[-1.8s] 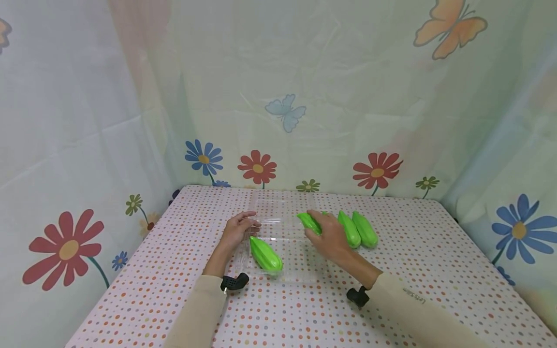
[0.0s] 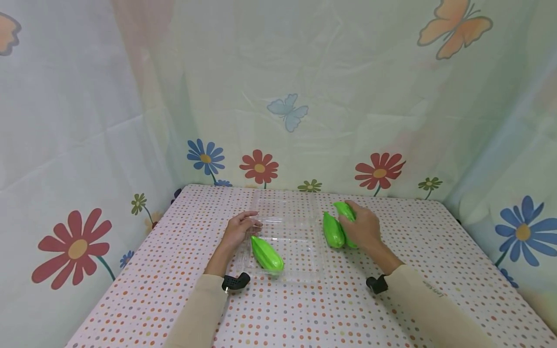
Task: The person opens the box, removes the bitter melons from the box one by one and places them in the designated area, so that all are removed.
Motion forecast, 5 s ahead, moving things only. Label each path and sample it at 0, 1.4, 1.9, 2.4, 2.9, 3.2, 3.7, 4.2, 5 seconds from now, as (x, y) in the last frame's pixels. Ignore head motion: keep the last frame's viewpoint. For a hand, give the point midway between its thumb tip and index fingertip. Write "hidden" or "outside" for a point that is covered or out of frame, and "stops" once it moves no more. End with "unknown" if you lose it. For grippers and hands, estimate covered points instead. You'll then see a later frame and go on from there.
green bitter melon: (346, 214) (369, 211) (376, 211) (380, 214) (381, 217) (379, 221) (376, 222) (376, 223) (382, 231)
right hand: (358, 208) (379, 206) (387, 205) (391, 209) (391, 212) (389, 215) (387, 216) (385, 212) (364, 206)

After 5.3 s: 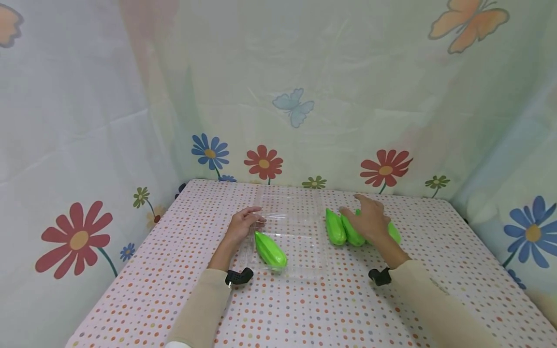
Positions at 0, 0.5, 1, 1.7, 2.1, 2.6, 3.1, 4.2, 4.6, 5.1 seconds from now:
right hand: (361, 202) (347, 203) (333, 205) (308, 214) (298, 220) (288, 230) (280, 239) (274, 246) (274, 249) (274, 243)

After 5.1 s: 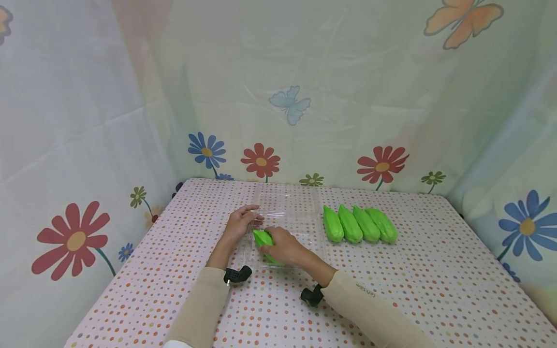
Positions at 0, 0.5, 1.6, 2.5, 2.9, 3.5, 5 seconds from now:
green bitter melon: (265, 243) (266, 241) (274, 232) (289, 226) (295, 222) (305, 218) (332, 210)
right hand: (273, 241) (274, 238) (284, 230) (297, 223) (303, 220) (314, 215) (340, 206)

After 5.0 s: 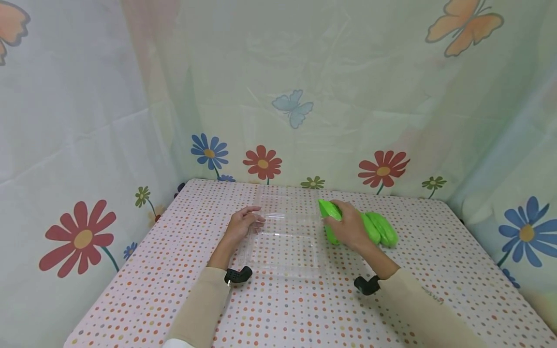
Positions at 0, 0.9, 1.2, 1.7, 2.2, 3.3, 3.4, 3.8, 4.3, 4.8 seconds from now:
green bitter melon: (332, 213) (350, 208) (357, 207) (367, 205) (377, 204) (395, 202) (397, 204) (399, 209) (398, 213) (395, 216)
right hand: (341, 209) (362, 204) (368, 203) (379, 202) (389, 203) (408, 201) (410, 203) (414, 208) (413, 210) (410, 212)

